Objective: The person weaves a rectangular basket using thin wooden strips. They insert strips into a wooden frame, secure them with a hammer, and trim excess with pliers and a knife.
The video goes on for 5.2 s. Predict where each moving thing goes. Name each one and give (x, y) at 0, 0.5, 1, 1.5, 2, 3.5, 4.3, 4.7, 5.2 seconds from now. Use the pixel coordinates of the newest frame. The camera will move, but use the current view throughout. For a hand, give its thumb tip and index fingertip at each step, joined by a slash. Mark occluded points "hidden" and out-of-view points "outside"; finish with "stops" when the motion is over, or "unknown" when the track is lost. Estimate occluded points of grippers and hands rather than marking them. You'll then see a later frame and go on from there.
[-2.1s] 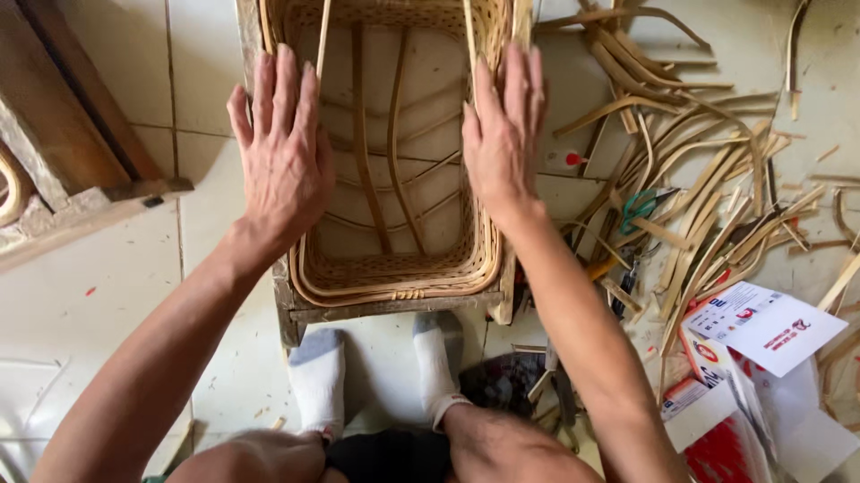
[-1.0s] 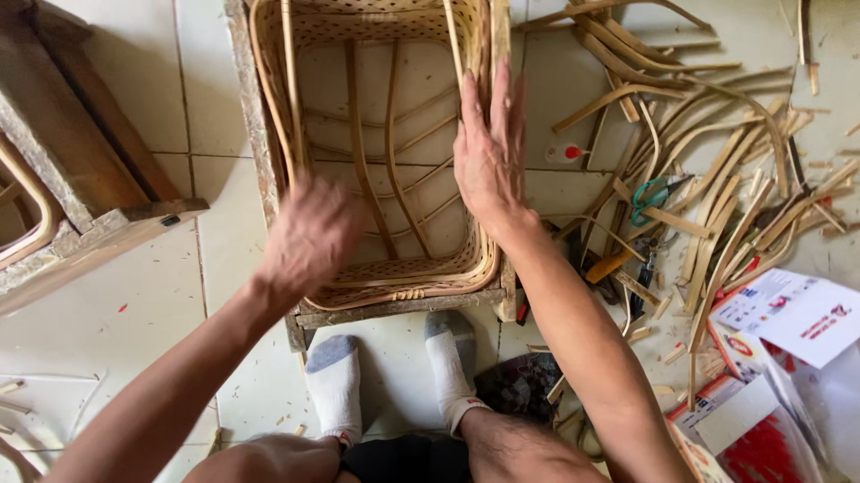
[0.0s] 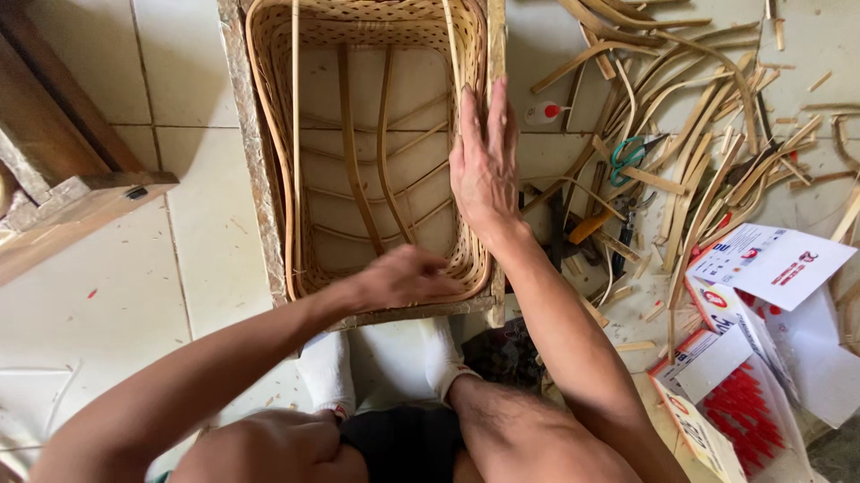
long thin pale rattan strip: (390, 295) (364, 295) (391, 297) (398, 295) (392, 291) (394, 297) (396, 303) (399, 312) (391, 306)
knife with long wooden handle: (622, 241) (622, 241) (622, 241) (622, 241) (622, 241) (622, 241) (622, 241) (604, 267) (567, 159)
left hand: (457, 283)/(453, 278) (467, 299)/(467, 290) (444, 287)/(455, 279) outside (372, 30)/(387, 25) (443, 36)/outside (437, 35)/outside (400, 8)/outside (429, 27)/outside
right hand: (463, 141)/(469, 91) (461, 137)/(473, 87) (458, 139)/(470, 91) (461, 158)/(479, 102) (471, 153)/(512, 115) (475, 50)/outside (561, 260)/(584, 239) (591, 248)/(586, 246) (522, 80)/(526, 105)

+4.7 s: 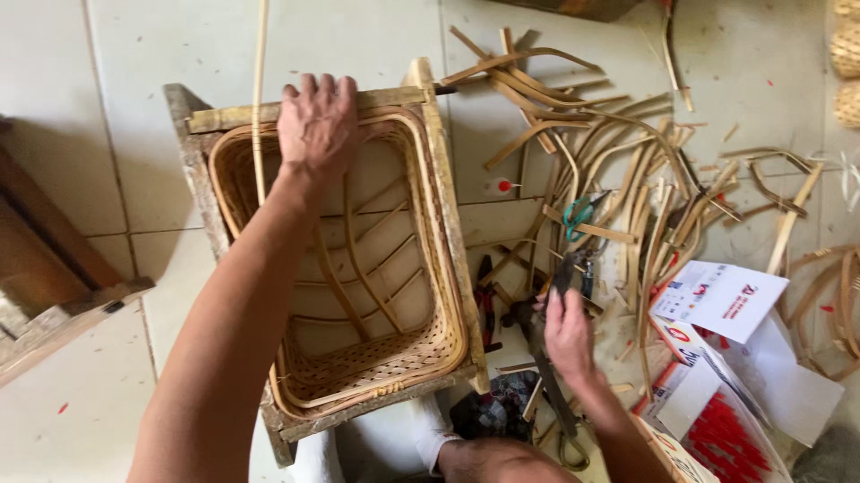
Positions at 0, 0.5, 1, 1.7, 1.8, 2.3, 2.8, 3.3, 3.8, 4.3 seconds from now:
knife with long wooden handle: (563, 306) (506, 223) (542, 172) (558, 116) (552, 119) (545, 140) (556, 280) (503, 259) (519, 216) (504, 252)
left hand: (340, 102)/(334, 81) (368, 117)/(332, 90) (347, 101)/(343, 84) (361, 88)/(359, 87) (363, 89)/(358, 87) (362, 90)/(356, 87) (383, 115)/(341, 79) (350, 92)/(343, 85) (387, 114)/(345, 84) (391, 183)/(427, 174)
right hand: (547, 291)/(543, 288) (455, 164)/(463, 182) (463, 140)/(490, 160) (484, 130)/(515, 134) (480, 131)/(506, 132) (474, 139)/(504, 151) (530, 266)/(529, 276) (463, 210)/(475, 226) (453, 182)/(486, 207) (451, 197)/(470, 214)

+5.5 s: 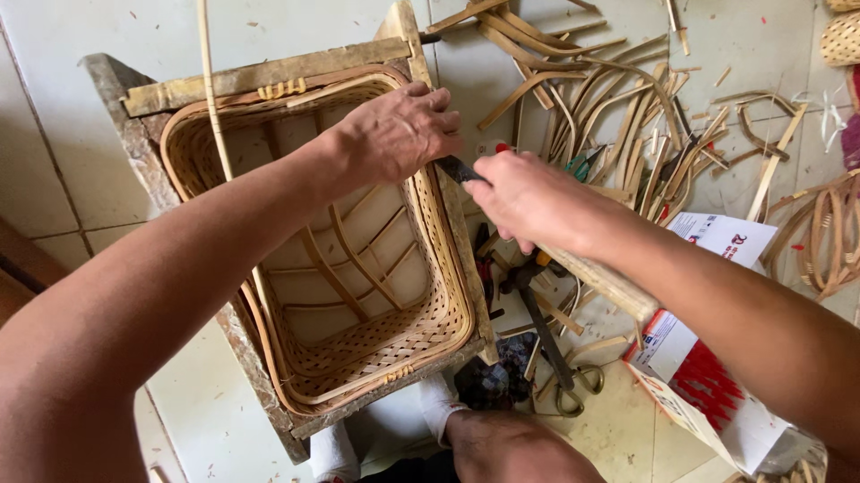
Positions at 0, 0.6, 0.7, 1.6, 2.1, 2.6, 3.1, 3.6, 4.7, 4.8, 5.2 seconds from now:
long thin pale rattan strip: (384, 370) (380, 367) (380, 369) (382, 365) (384, 369) (375, 368) (368, 370) (383, 358) (390, 356) (389, 349) (380, 366)
knife with long wooden handle: (540, 239) (536, 227) (539, 226) (584, 251) (564, 225) stops
left hand: (424, 150)/(433, 139) (408, 57)/(462, 74) (387, 111)/(398, 88) (365, 79)/(306, 24) (357, 88)/(296, 17) (348, 88)/(287, 32) (209, 159)/(96, 97) (193, 150)/(123, 89) (193, 162)/(143, 98) (190, 160)/(132, 94) (212, 149)/(96, 112)
right hand: (468, 184)/(488, 210) (472, 188)/(483, 204) (474, 191)/(497, 207) (564, 226)/(572, 222) (387, 115)/(433, 44) (356, 106)/(422, 36) (419, 262)/(446, 223) (305, 396)/(302, 382) (266, 389)/(307, 373) (265, 394)/(298, 384) (182, 66)/(118, 13)

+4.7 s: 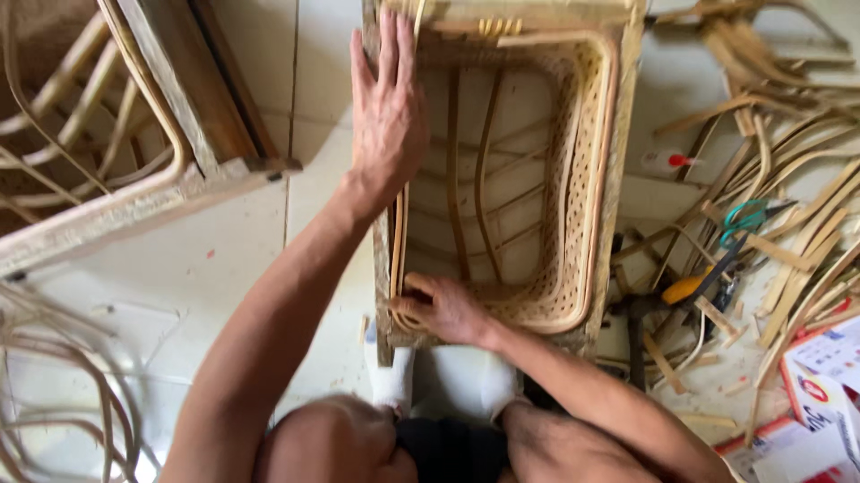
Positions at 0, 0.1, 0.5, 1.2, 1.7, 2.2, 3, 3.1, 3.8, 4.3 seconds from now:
left hand: (410, 92)/(402, 25) (409, 89)/(399, 18) (430, 85)/(367, 26) (410, 92)/(369, 49) (407, 93)/(370, 45) (405, 89)/(363, 44) (409, 92)/(369, 39) (406, 90)/(367, 31) (459, 49)/(485, 28) (486, 41)/(501, 38)
right hand: (387, 304)/(417, 307) (388, 307)/(411, 312) (449, 4)/outside (462, 31)/(469, 40) (426, 22)/(423, 10) (432, 184)/(427, 147) (523, 154)/(538, 121) (559, 77)/(573, 51) (568, 36)/(579, 35) (556, 42)/(567, 35)

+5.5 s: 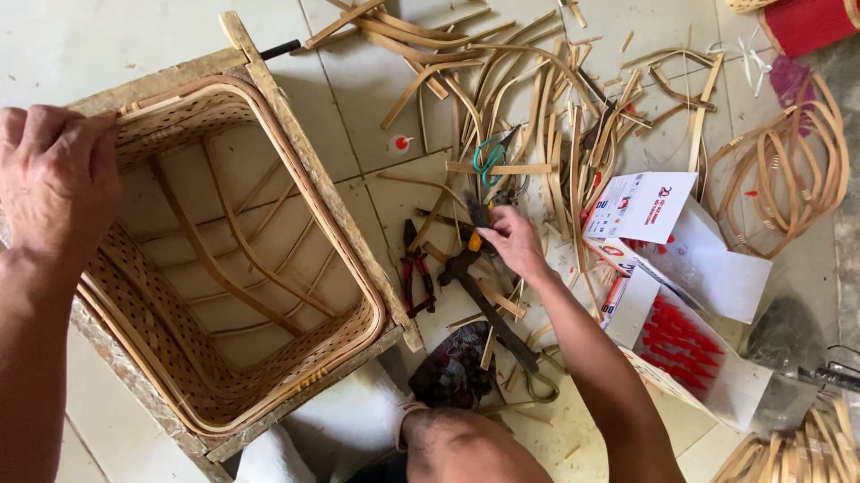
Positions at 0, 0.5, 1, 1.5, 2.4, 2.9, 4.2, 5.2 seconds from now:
long thin pale rattan strip: (298, 376) (297, 374) (305, 380) (309, 389) (280, 392) (275, 387) (287, 380) (278, 372)
knife with long wooden handle: (486, 235) (565, 249) (581, 253) stops
cutting pliers with orange and black handles: (480, 235) (480, 235) (494, 226) (565, 258) (216, 222) (219, 219) (393, 220) (492, 171)
left hand: (99, 149)/(103, 142) (98, 146)/(100, 140) (113, 140)/(126, 132) (115, 140)/(126, 133) (111, 146)/(111, 131) (113, 153)/(117, 131) (104, 144)/(116, 127) (149, 152)/(121, 138)
right hand: (482, 228)/(489, 220) (570, 218)/(583, 217) (477, 216)/(512, 226) (573, 255)/(564, 256) (215, 251)/(226, 232) (213, 245)/(232, 238) (371, 205)/(375, 191) (147, 122)/(158, 133)

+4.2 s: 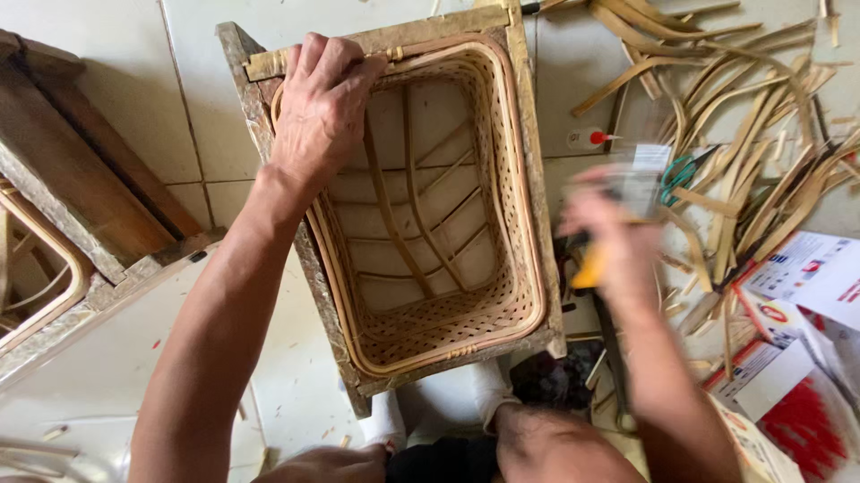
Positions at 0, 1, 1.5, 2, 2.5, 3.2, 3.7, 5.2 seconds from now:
long thin pale rattan strip: (450, 349) (453, 342) (454, 329) (456, 328) (454, 339) (436, 351) (435, 346) (448, 343)
cutting pliers with orange and black handles: (607, 228) (677, 194) stops
left hand: (359, 79)/(375, 66) (392, 96)/(378, 78) (395, 105)/(391, 86) (390, 110)/(392, 91) (394, 110)/(398, 92) (394, 106)/(386, 105) (395, 106)/(390, 92) (392, 114)/(393, 100)
right hand: (583, 205)/(583, 190) (399, 66)/(397, 78) (411, 80)/(407, 77) (410, 83)/(409, 81) (405, 84)/(404, 84) (458, 87)/(509, 16) (482, 42)/(464, 46) (407, 80)/(405, 72)

